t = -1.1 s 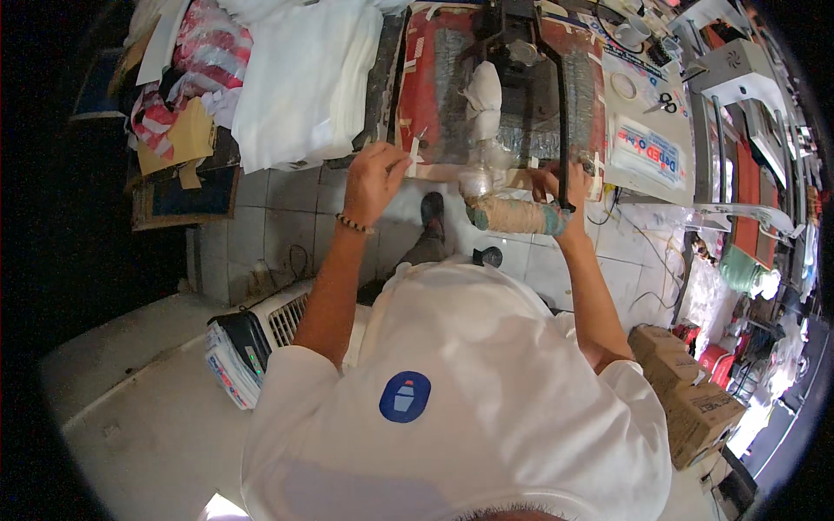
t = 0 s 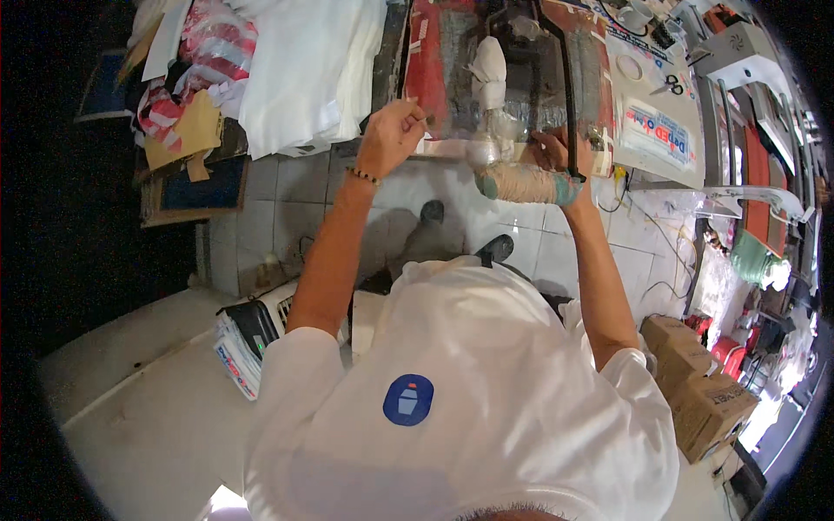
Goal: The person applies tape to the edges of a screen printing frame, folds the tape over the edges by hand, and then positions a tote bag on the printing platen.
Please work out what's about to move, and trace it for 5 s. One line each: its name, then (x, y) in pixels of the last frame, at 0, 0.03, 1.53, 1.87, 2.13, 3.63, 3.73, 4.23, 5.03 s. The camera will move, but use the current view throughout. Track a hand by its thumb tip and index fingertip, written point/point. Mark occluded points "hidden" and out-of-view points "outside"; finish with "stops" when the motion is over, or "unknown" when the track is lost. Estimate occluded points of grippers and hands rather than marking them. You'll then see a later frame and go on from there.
short strip of masking tape: (413, 107) (414, 106) hidden (371, 165) (398, 180) (531, 152) (531, 152) hidden hidden
left hand: (422, 119)/(418, 116) (422, 120)/(419, 117) (388, 146)/(388, 141) (391, 143)/(387, 135) (422, 163)/(420, 158) (524, 157)/(523, 141) (525, 152)/(525, 139) (538, 144)/(537, 139) (465, 181)/(461, 156)
right hand: (541, 146)/(540, 134) (539, 148)/(540, 134) (561, 155)/(564, 144) (549, 146)/(550, 135) (542, 142)/(542, 127) (559, 159)/(555, 145) (559, 158)/(555, 145) (555, 156)/(557, 148) (521, 181)/(531, 158)

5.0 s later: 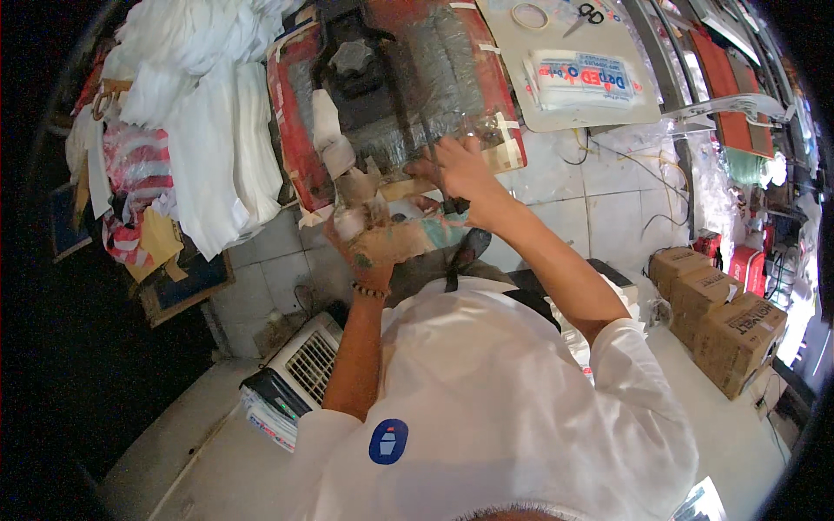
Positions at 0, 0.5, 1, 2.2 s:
left hand: (390, 211)/(372, 193) (377, 210)/(355, 187) (374, 204)/(365, 188) (364, 195)/(367, 181)
right hand: (430, 204)/(432, 176) (406, 192)/(403, 175) (446, 182)/(449, 162) (436, 185)/(436, 165)

